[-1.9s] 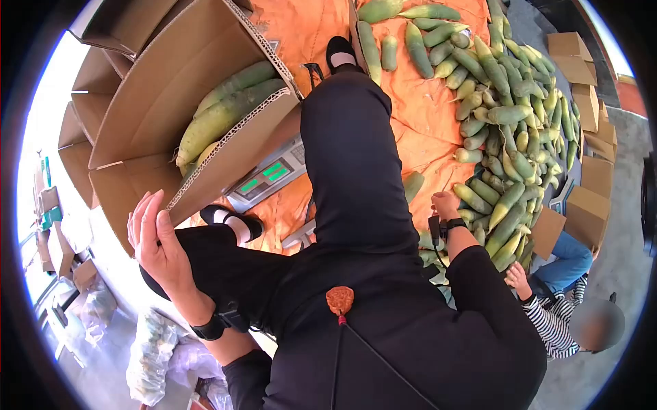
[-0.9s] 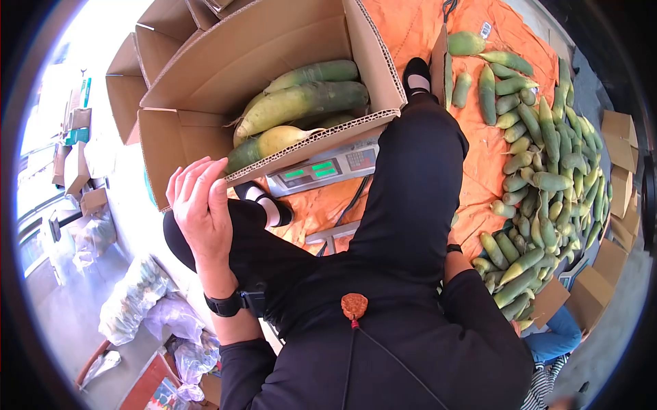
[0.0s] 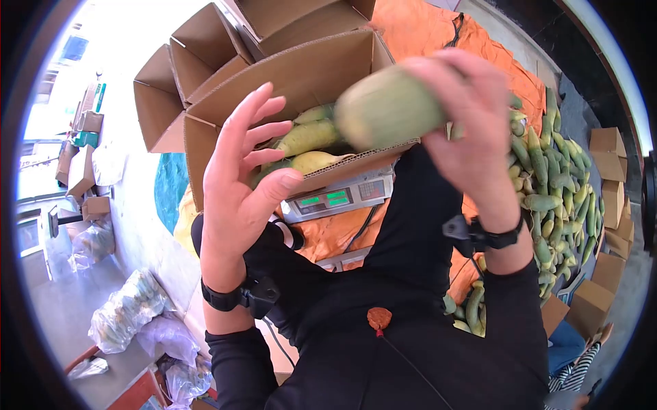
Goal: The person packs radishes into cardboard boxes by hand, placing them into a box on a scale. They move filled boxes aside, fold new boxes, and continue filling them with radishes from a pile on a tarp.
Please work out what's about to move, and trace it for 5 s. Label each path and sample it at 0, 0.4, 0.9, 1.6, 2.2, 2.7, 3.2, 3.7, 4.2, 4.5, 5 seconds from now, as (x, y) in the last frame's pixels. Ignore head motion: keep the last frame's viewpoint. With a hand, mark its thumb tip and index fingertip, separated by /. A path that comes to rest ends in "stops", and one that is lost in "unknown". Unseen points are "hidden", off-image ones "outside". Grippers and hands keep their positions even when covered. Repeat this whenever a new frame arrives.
open cardboard box: (293, 118) (293, 118) (293, 118) (302, 128) (288, 120) (201, 161) (181, 300) (257, 371) (249, 356) stops
short plump green radish: (392, 107) (268, 119) (268, 132) (268, 132) (268, 132) (268, 132) (268, 132) (268, 132) hidden hidden hidden
left hand: (299, 163)/(261, 91) (253, 136)/(248, 106) (239, 144)/(235, 120) (174, 239)/(171, 227) (197, 168)/(191, 173) (146, 222)/(150, 225) (182, 353)/(184, 353) (250, 398)/(249, 398) (227, 383)/(225, 382) (215, 382)/(211, 382) (150, 225)/(139, 215)
right hand: (432, 110)/(409, 68) (335, 102)/(317, 73) (395, 89)/(401, 67) (399, 74)/(397, 63) (380, 76)/(385, 80) (204, 95)/(221, 91) (168, 264)/(171, 258) (220, 338)/(222, 335) (163, 222)/(165, 216) (274, 148)/(279, 144) (315, 162)/(314, 152)

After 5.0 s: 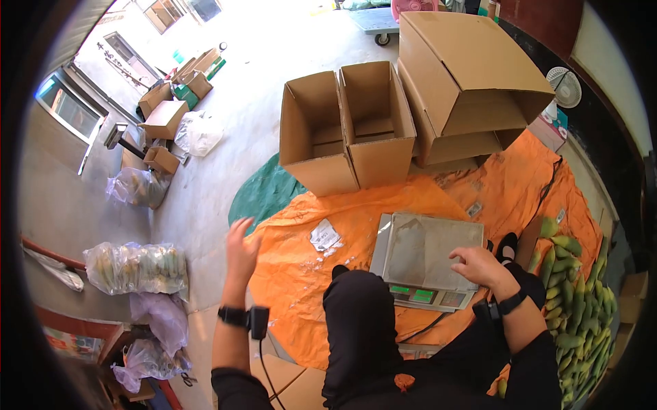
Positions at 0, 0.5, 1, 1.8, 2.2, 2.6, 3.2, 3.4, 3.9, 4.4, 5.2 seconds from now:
open cardboard box: (316, 131) (315, 129) (297, 175) (238, 212) (254, 175) (406, 208) (471, 233) (474, 233) (476, 234) (477, 240) (454, 231)
left hand: (259, 238)/(251, 221) (342, 137)/(326, 130) (333, 214)/(320, 199) (245, 278)/(237, 269) (232, 308)/(230, 299) (351, 299)/(358, 289) (429, 284)/(431, 276) (430, 282)/(430, 277) (428, 285)/(428, 278) (424, 289)/(424, 279) (420, 285)/(417, 277)
right hand: (454, 268)/(453, 258) (467, 262)/(467, 250) (462, 264)/(461, 253) (463, 262)/(463, 250) (469, 244)/(470, 234) (514, 214)/(511, 208) (544, 220)/(542, 213) (543, 223)/(543, 215) (546, 226)/(547, 216) (551, 229)/(551, 218) (454, 397)/(453, 397)

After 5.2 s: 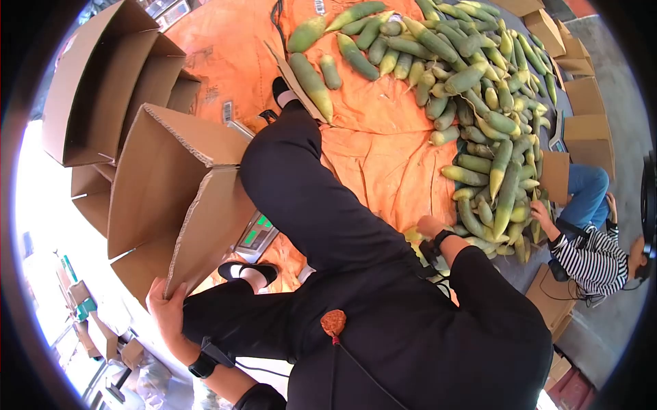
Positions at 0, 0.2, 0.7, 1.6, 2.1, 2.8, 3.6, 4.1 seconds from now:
green radish with yellow tip: hidden (437, 231) (439, 230) hidden hidden (393, 94) (127, 244) (174, 219)
left hand: (183, 288)/(175, 287) (182, 288)/(175, 288) (182, 287)/(176, 284) (180, 289)/(174, 282) (178, 289)/(173, 284) (179, 292)/(175, 285) (151, 291)/(111, 240) (172, 251)/(171, 219)
right hand: (419, 228)/(420, 228) (406, 237)/(406, 234) (404, 238)/(402, 231) (406, 228)/(407, 223) (422, 222)/(425, 214) (402, 105)/(408, 80) (115, 238)/(105, 193) (319, 95)/(316, 85)

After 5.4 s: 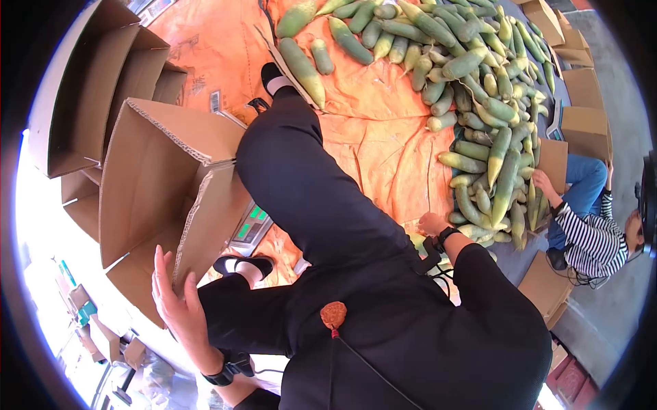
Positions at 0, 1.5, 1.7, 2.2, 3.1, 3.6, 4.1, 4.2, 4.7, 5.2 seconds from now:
open cardboard box: (172, 200) (160, 201) (157, 208) (150, 214) (124, 251) (124, 251) (142, 216) (146, 211) (160, 201) (165, 200)
long thick green radish: hidden hidden hidden (410, 178) (168, 74) (161, 202) (196, 181) (203, 183) (200, 190) (200, 190)
left hand: (188, 277)/(159, 248) (181, 268)/(173, 262) (182, 270)/(174, 271) (184, 275)/(178, 278) (152, 319)/(92, 276) (137, 295)/(112, 254) (172, 223)/(164, 202) (178, 220)/(174, 202) (158, 234)/(157, 216) (174, 292)/(148, 268)
right hand: (421, 229)/(421, 228) (398, 228)/(399, 228) (412, 222)/(414, 223) (412, 162)/(408, 166) unknown

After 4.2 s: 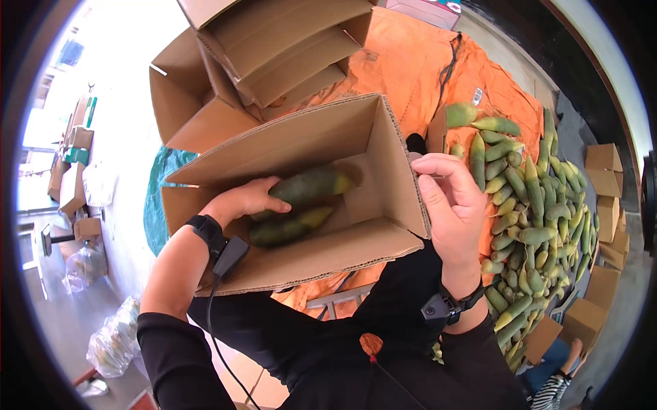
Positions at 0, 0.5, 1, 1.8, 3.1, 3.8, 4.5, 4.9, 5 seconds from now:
open cardboard box: (298, 195) (295, 187) (284, 180) stops
long thick green radish: (308, 187) (294, 187) stops
long curved green radish: (465, 338) (465, 338) (465, 338) (465, 338) (468, 348) (476, 290) (492, 190) (299, 205) (279, 208)
left hand: (287, 210)/(284, 186) (263, 209)/(267, 188) (291, 299)/(283, 262) (292, 283)/(283, 259) (289, 284)/(281, 259) (295, 300)/(285, 271) (324, 352)/(228, 244) (237, 329)/(204, 258) (231, 311)/(203, 254)
right hand: (423, 177)/(420, 168) (417, 185)/(417, 180) (451, 200)/(447, 194) (434, 310)/(432, 311) (458, 326)/(464, 323) (487, 291)/(497, 282) (594, 260)/(595, 216) (505, 226)/(495, 184) (517, 215)/(511, 184)

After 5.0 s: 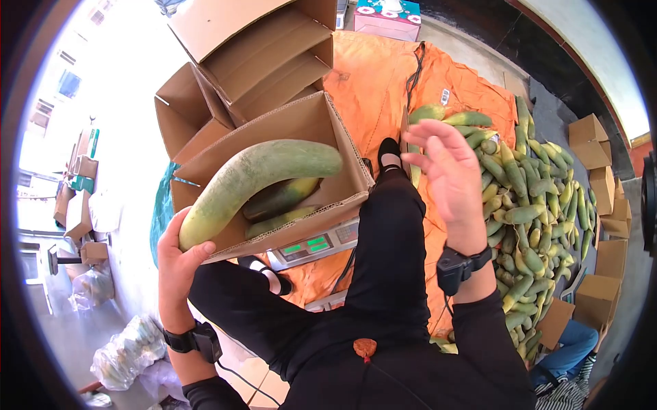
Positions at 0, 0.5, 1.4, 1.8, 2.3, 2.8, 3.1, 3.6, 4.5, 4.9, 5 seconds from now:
long curved green radish: (255, 169) (296, 197) (284, 198) stops
green radish with pale tapered end: (517, 292) (517, 292) (517, 292) (517, 292) (517, 292) (517, 291) (516, 282) (489, 210) (298, 195) hidden hidden
left hand: (216, 244)/(201, 209) (268, 223)/(266, 197) (238, 208)/(240, 197) (224, 225)/(225, 213) (233, 233)/(234, 222) (237, 231)/(239, 222) (239, 233)/(239, 222) (234, 237)/(234, 222) (288, 210)/(289, 177) (254, 232)/(254, 214) (246, 237)/(245, 221)
right hand: (430, 144)/(420, 124) (427, 254)/(427, 253) (455, 313)/(452, 315) (487, 314)/(492, 312) (489, 307)/(494, 307) (490, 305)/(492, 300) (506, 288)/(509, 283) (519, 230)/(522, 227) (306, 170)/(304, 164) (320, 180)/(315, 176) (374, 175)/(370, 169)

